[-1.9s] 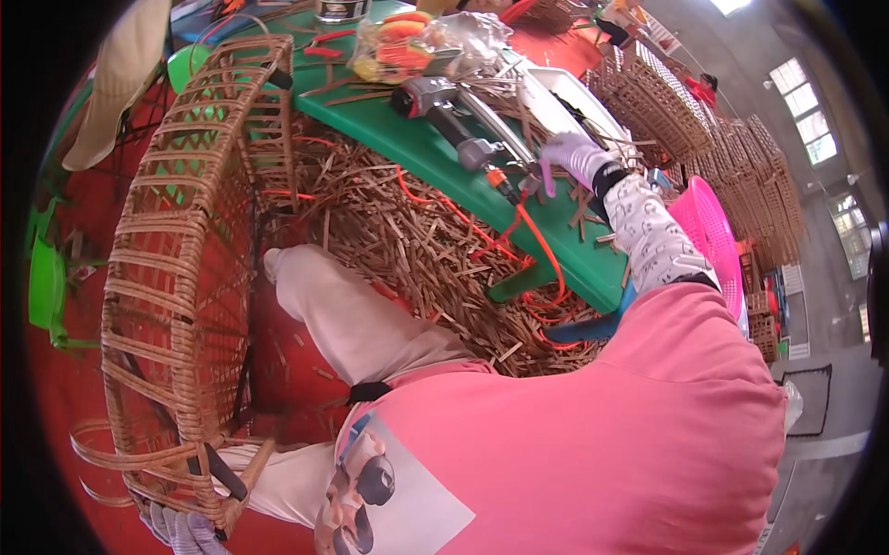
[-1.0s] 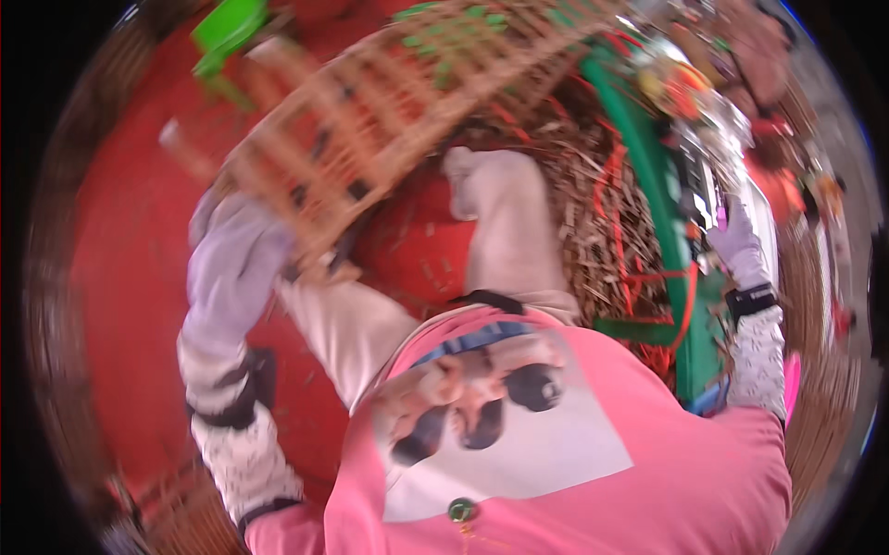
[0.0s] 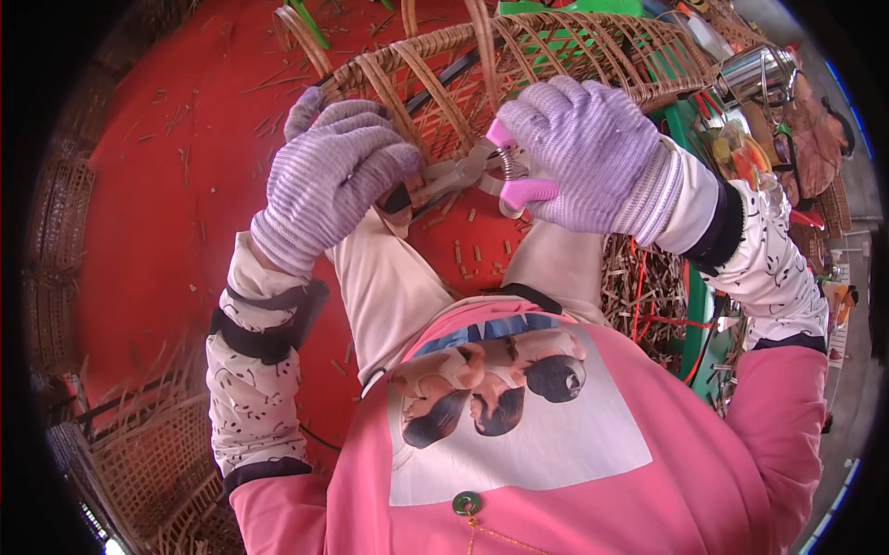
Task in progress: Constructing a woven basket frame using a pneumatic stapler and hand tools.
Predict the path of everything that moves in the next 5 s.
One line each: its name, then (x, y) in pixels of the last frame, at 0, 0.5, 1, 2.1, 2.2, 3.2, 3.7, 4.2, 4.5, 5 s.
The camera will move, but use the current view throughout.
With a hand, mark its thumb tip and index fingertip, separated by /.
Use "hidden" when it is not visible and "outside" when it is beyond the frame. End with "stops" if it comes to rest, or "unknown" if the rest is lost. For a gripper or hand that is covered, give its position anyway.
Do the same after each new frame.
woven rattan basket frame: (507, 83) (503, 87) (515, 84) (551, 94) (555, 92) (525, 82) (526, 87) (521, 76) stops
pink-handled snips: (489, 172) (625, 145) (725, 297) (734, 318) (734, 318) (734, 318) (732, 308) (687, 270) (587, 248) (585, 249)
curved rattan handle strip: (301, 39) (301, 39) (301, 39) (313, 152) (321, 144) (379, 135) (337, 180) (398, 142) (365, 161) (369, 173)
left hand: (398, 162)/(402, 156) (410, 193)/(401, 142) (346, 114)/(332, 91) (346, 246)/(335, 227) (370, 250)/(359, 229) (454, 192)/(456, 169) (440, 228)/(428, 203) (514, 156)/(502, 138) (479, 155)/(468, 137) (488, 170)/(477, 153)
right hand: (517, 188)/(511, 129) (626, 168)/(638, 124) (738, 291)/(738, 303) (415, 307)/(409, 290) (427, 307)/(421, 289) (733, 353)/(729, 354) (724, 308)/(741, 308) (677, 289)/(676, 239) (566, 296)/(567, 212) (563, 289)/(570, 217)

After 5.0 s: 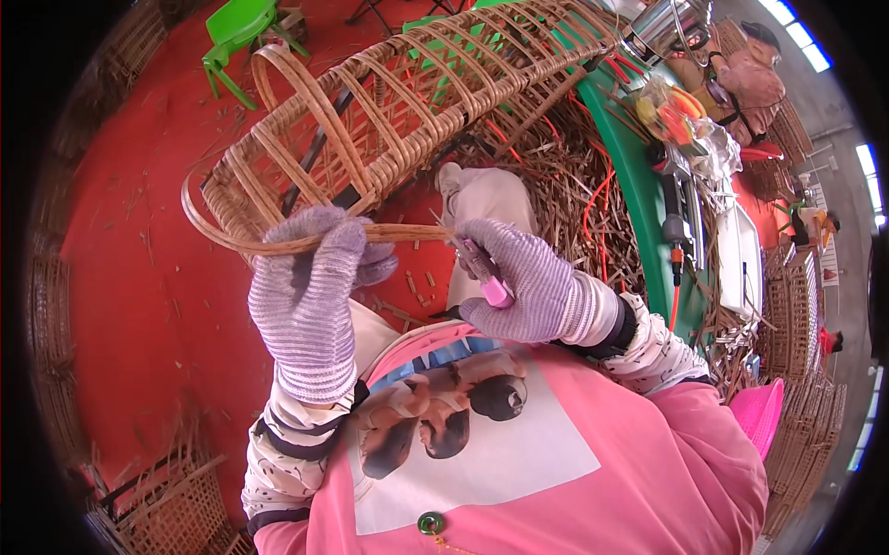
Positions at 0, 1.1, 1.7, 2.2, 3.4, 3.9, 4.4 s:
woven rattan basket frame: (403, 108) (417, 104) (423, 108) (377, 128) (377, 128) (387, 122) (337, 153)
pink-handled snips: (481, 268) (562, 254) (704, 266) (704, 266) hidden hidden hidden
metal awl with red cord: (688, 348) (688, 348) (688, 348) (691, 353) (271, 294) (293, 306) (278, 255)
curved rattan handle strip: (271, 246) (276, 235) (256, 257) (205, 285) (210, 280) (222, 220) (243, 162)
left hand: (339, 229)/(335, 213) (352, 231)/(344, 218) (343, 303)/(335, 285) (279, 313)/(294, 315) (264, 349)/(259, 328) (263, 302)/(252, 277) (260, 247)/(267, 222)
right hand: (470, 312)/(460, 239) (542, 272)/(547, 223) (720, 281)/(722, 294) (712, 340)/(711, 340) (365, 248)/(330, 237) (380, 282)/(334, 252) (364, 183)/(351, 181)

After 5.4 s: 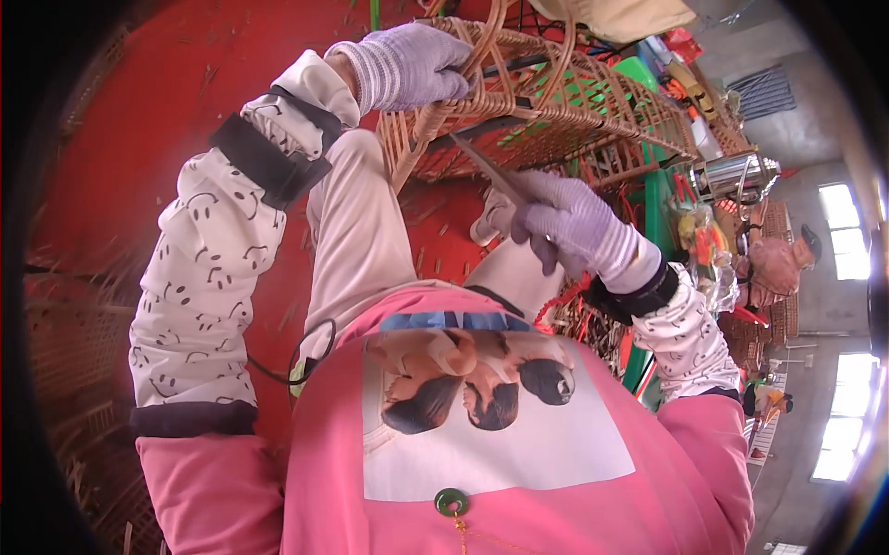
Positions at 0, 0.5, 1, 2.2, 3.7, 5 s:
metal awl with red cord: (497, 178) (484, 135) (502, 135) (510, 113) (528, 110) (575, 137)
curved rattan handle strip: (489, 31) outside (463, 2) (497, 23) (477, 24) (496, 42)
left hand: (460, 85)/(446, 70) (441, 54)/(440, 44) (440, 67)/(445, 57) (466, 75)/(454, 63) (471, 86)/(474, 80) (469, 110)/(475, 99)
right hand: (525, 216)/(509, 213) (492, 159)/(468, 148) (507, 137)/(484, 135) (534, 131)/(515, 114) (568, 128)/(536, 105) (599, 161)/(587, 167)

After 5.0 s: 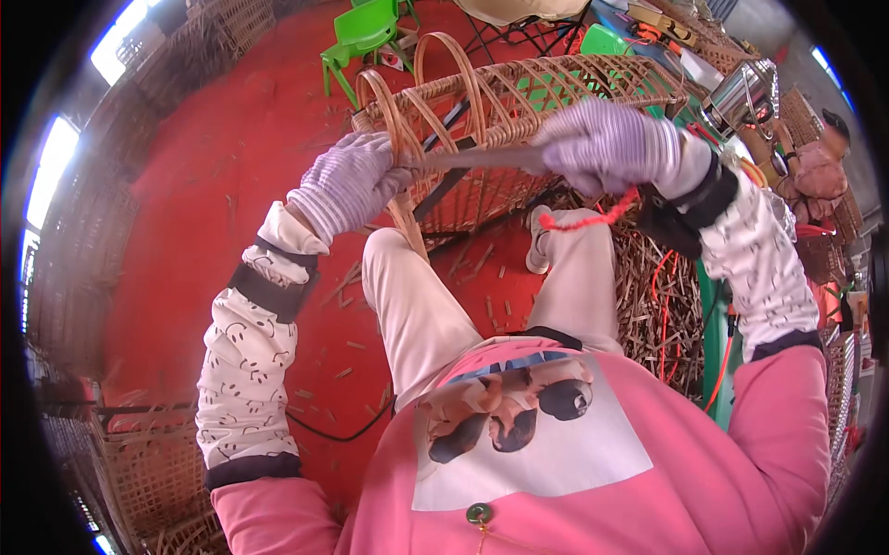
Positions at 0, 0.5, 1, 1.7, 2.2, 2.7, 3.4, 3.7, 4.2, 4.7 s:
woven rattan basket frame: (507, 132) (522, 128) (478, 118) (469, 125) (473, 118) (467, 104) (435, 92) (467, 97) (497, 106) (521, 109)
metal awl with red cord: (493, 158) (452, 217) (437, 131) (384, 224) (407, 212) (385, 163) (372, 147) (374, 163) (534, 213) (741, 403)
curved rattan handle strip: (381, 94) (355, 84) (295, 90) (276, 102) (301, 106) (313, 91) (329, 79) (321, 78) (274, 89) (262, 101)
left hand: (391, 178)/(395, 163) (387, 163)/(385, 143) (326, 131)/(337, 127) (315, 138)/(329, 134) (353, 166)/(342, 139) (371, 179)/(343, 127) (381, 178)/(358, 123) (356, 145)/(358, 127) (318, 146)/(310, 129) (309, 157)/(303, 134)
right hand: (546, 168)/(542, 178) (464, 240)/(462, 242) (445, 161)/(435, 175) (394, 238)/(378, 254) (417, 229)/(409, 244) (444, 192)/(402, 152) (407, 145)/(396, 138) (425, 185)/(409, 161) (567, 210)/(542, 165) (769, 341)/(775, 340)

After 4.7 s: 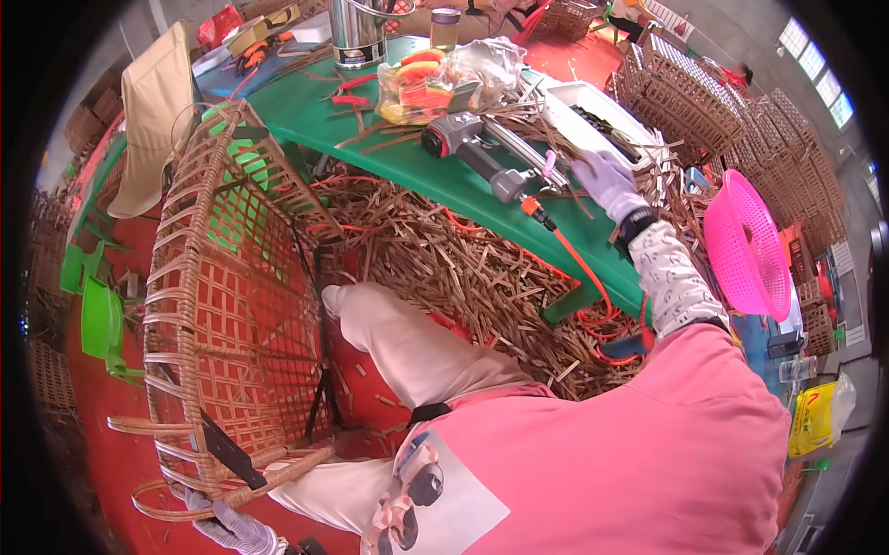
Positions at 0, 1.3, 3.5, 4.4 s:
woven rattan basket frame: (229, 305) (195, 355) (185, 432) (194, 437)
grey pneumatic stapler: (482, 153) (425, 113) (304, 459) (453, 154)
curved rattan handle strip: (160, 511) (170, 506) (147, 463) (161, 479)
left hand: (208, 503)/(189, 492) (229, 496)/(213, 489) (236, 461)/(199, 476) (243, 485)/(215, 488)
right hand: (578, 170)/(582, 159) (447, 140)/(433, 104) (352, 496)/(315, 480) (466, 174)/(458, 137)

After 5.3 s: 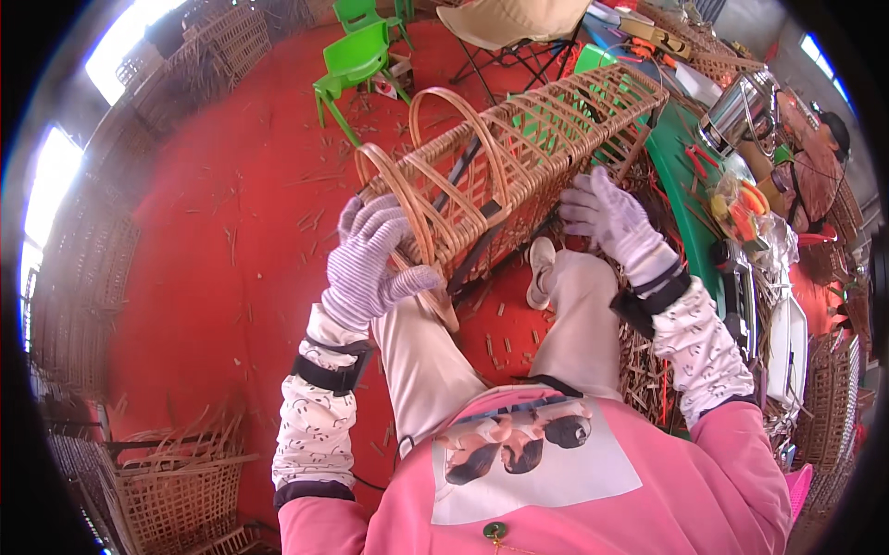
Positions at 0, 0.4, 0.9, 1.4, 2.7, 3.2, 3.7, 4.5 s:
woven rattan basket frame: (507, 166) (510, 166) (564, 152) (545, 151) (512, 163) (518, 176) (524, 183) (515, 229)
curved rattan handle strip: (389, 173) (390, 250) (416, 243) (408, 234) (241, 302) (290, 269) (405, 257) hidden
left hand: (444, 280)/(413, 229) (474, 332)/(425, 278) (486, 305)/(443, 272) (479, 308)/(442, 263) (362, 327)/(330, 296) (396, 314)/(372, 282) (502, 327)/(469, 295) (351, 227)/(385, 231)
right hand: (597, 170)/(575, 182) (549, 171)/(545, 172) (564, 168)/(555, 170) (546, 165)/(540, 167) (442, 198)/(451, 191) (495, 174)/(490, 171) (587, 203)/(597, 192) (633, 119)/(597, 44)

